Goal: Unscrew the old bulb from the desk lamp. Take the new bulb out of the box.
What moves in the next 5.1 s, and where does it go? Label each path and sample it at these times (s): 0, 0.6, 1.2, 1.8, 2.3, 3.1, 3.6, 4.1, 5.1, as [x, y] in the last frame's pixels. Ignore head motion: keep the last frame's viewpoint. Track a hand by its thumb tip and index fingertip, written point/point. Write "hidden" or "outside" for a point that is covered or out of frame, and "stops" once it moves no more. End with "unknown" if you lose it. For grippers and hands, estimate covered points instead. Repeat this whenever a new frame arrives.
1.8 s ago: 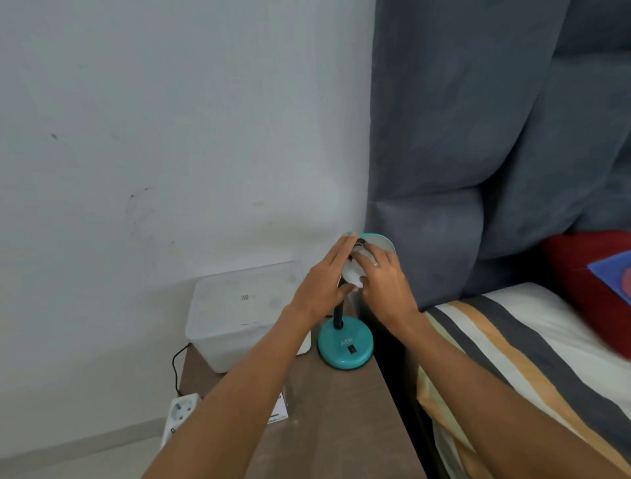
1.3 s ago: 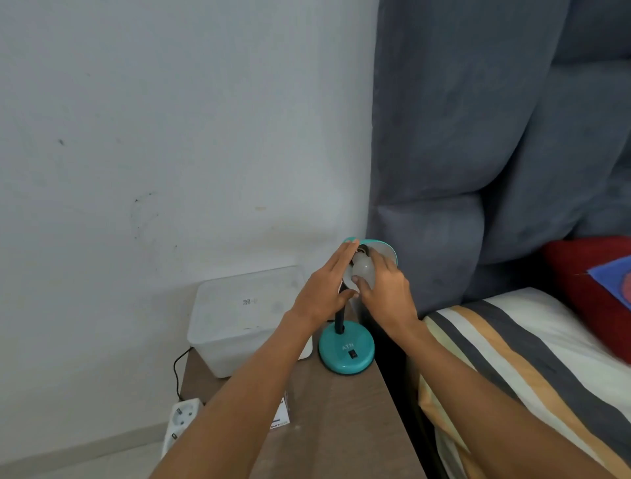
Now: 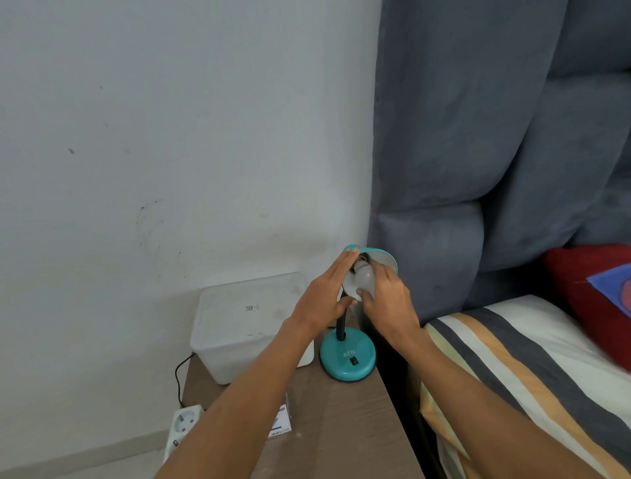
small white light bulb: [365, 276] [364, 275] [366, 273] [364, 272] [367, 274] [348, 324] [304, 416] [301, 421] [274, 449]
purple and white bulb carton: [281, 419] [281, 419] [281, 419] [281, 419] [281, 419] [281, 419] [266, 412] stops
left hand: [356, 298]/[354, 251] [356, 298]/[353, 250] [357, 297]/[355, 250] [358, 299]/[355, 250] [353, 299]/[353, 251] [305, 338]/[284, 289] [279, 432]/[251, 375] [275, 425]/[254, 379] [275, 421]/[253, 373]
right hand: [362, 294]/[371, 259] [361, 296]/[371, 257] [366, 292]/[360, 261] [368, 296]/[369, 257] [365, 290]/[363, 260] [348, 317]/[355, 282] [316, 399]/[323, 376] [311, 413]/[320, 389] [267, 401]/[267, 390]

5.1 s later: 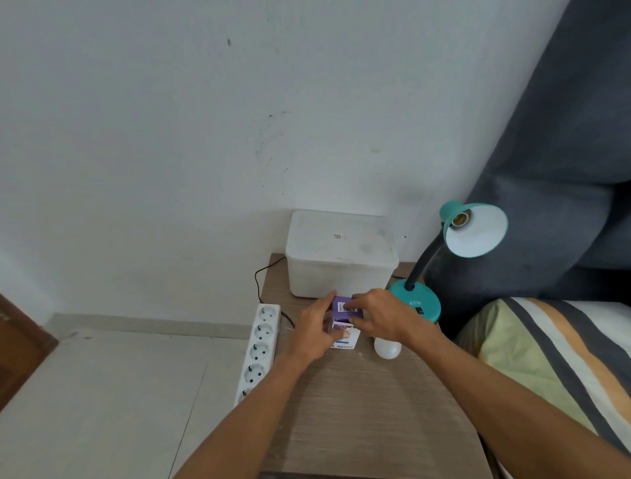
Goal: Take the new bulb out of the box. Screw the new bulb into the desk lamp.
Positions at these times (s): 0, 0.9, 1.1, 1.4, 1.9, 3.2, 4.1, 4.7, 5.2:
larger white light bulb: hidden hidden [342, 314] [343, 306] [352, 289] [383, 341] [388, 343] [402, 339] [484, 274]
purple and white bulb carton: [345, 322] [343, 323] [342, 325] [343, 325] [345, 323] [347, 322] [343, 313] [346, 302] [384, 307]
left hand: [347, 335]/[332, 293] [345, 335]/[335, 285] [344, 338]/[334, 287] [345, 338]/[336, 286] [345, 336]/[337, 288] [346, 338]/[329, 289] [340, 327]/[329, 288] [348, 320]/[319, 275] [427, 292]/[414, 242]
right hand: [348, 316]/[345, 308] [347, 309]/[332, 309] [342, 316]/[329, 311] [338, 309]/[338, 304] [355, 264]/[358, 260] [357, 312]/[358, 305] [374, 316]/[378, 307] [399, 304]/[406, 305] [480, 262]/[481, 246]

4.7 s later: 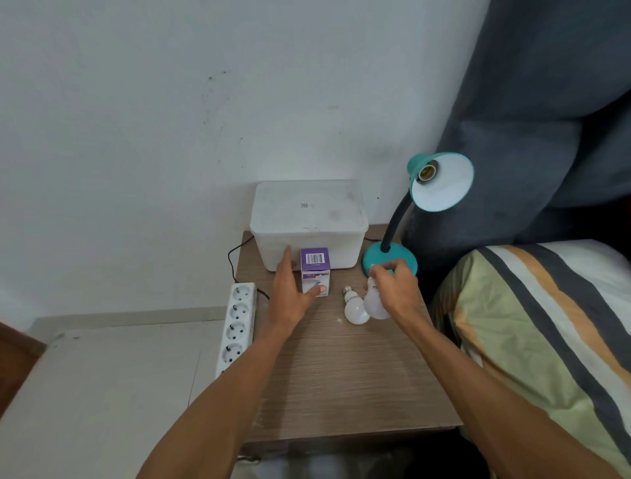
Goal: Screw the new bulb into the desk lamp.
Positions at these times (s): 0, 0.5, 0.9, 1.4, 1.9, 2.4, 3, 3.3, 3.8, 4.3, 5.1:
larger white light bulb: [377, 300] [448, 226] [451, 188] [441, 183] stops
left hand: [323, 288]/[289, 247] [395, 251]/[378, 201] [428, 217]/[420, 152] [432, 208]/[428, 155] stops
right hand: [371, 267]/[378, 266] [444, 214]/[445, 197] [434, 191]/[453, 174] [430, 196]/[446, 165] [435, 202]/[446, 167] [435, 201]/[448, 168] [438, 182]/[460, 169] [434, 195]/[451, 168] [436, 185]/[456, 170] [444, 174]/[461, 175] [447, 173]/[462, 172]

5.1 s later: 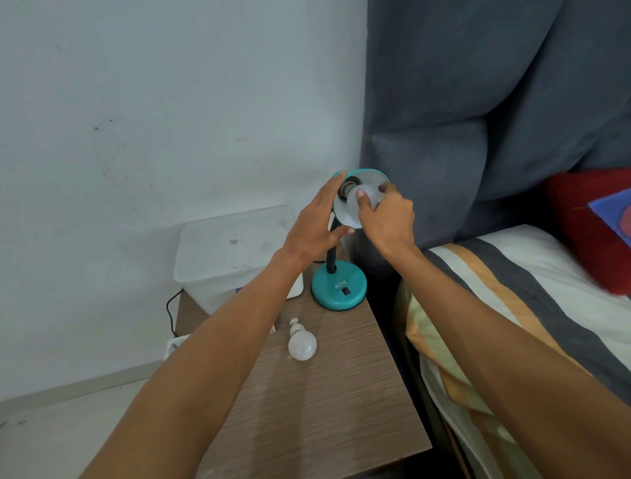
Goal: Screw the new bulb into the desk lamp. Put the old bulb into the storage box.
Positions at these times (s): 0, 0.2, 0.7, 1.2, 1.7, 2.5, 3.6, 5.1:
white storage box lid: [235, 243] [235, 243] [235, 243] [235, 243] [235, 243] [235, 243] [227, 238] [281, 464]
left hand: [357, 225]/[341, 176] [355, 224]/[341, 177] [355, 225]/[340, 177] [355, 226]/[340, 178] [352, 227]/[341, 178] [228, 241]/[199, 220] [206, 253]/[175, 234] outside/[211, 449]
right hand: [361, 192]/[379, 187] [346, 206]/[362, 184] [353, 196]/[373, 196] [355, 192]/[376, 195] [350, 200]/[373, 188] [262, 222]/[272, 208] [265, 240]/[286, 214] [312, 454]/[338, 419]

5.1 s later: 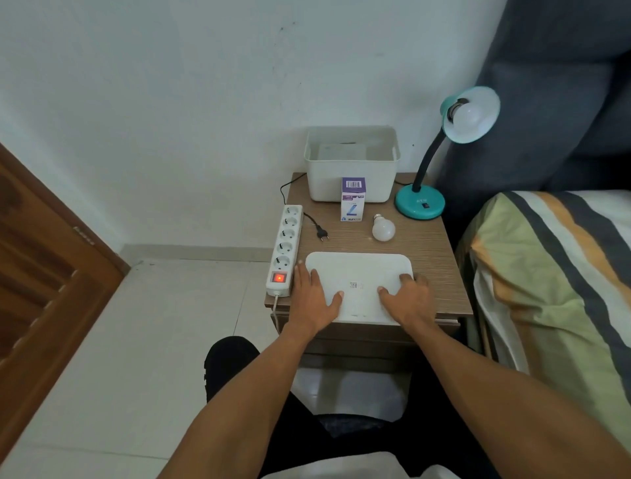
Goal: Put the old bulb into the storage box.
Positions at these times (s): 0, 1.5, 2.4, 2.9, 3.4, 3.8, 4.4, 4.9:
small white light bulb: [383, 228] [367, 138] [355, 154] [352, 154] [352, 154] [352, 154] hidden hidden
white storage box lid: [358, 286] [358, 284] [358, 284] [358, 284] [358, 286] [359, 278] [354, 175] [353, 134]
left hand: [341, 288]/[311, 267] [344, 153]/[320, 136] [345, 152]/[313, 137] [334, 213]/[302, 202] [343, 284]/[315, 262] [347, 291]/[315, 259] [339, 192]/[311, 173] [342, 144]/[318, 132]
right hand: [381, 286]/[403, 276] [361, 124]/[362, 120] [348, 140]/[358, 137] [382, 203]/[384, 194] [395, 287]/[408, 273] [392, 286]/[406, 268] [386, 181]/[403, 166] [380, 136]/[395, 127]

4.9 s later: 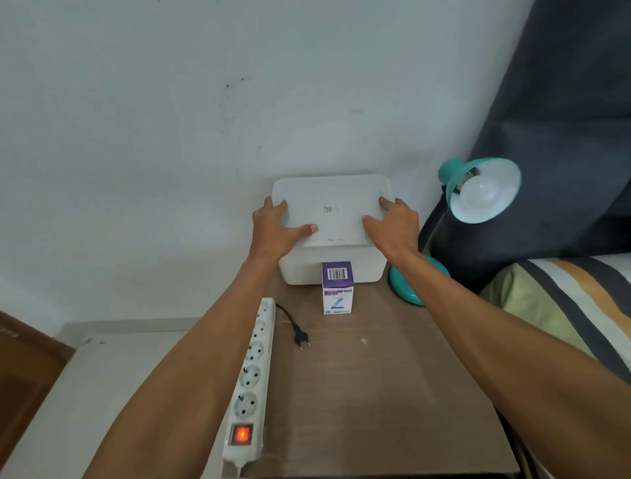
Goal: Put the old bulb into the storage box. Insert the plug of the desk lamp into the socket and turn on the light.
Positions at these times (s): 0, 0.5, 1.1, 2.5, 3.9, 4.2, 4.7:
black lamp plug: [301, 338] [301, 338] [301, 338] [256, 323] [254, 328] stops
left hand: [319, 227]/[286, 208] [319, 226]/[282, 212] [285, 287]/[264, 258] [272, 390]/[244, 332] [334, 387]/[330, 343] [406, 336]/[397, 306] [417, 303]/[412, 279]
right hand: [367, 214]/[385, 197] [363, 217]/[380, 203] [301, 261]/[301, 253] [251, 324]/[251, 320] [410, 357]/[409, 359] [431, 324]/[435, 310] [429, 308]/[433, 282]

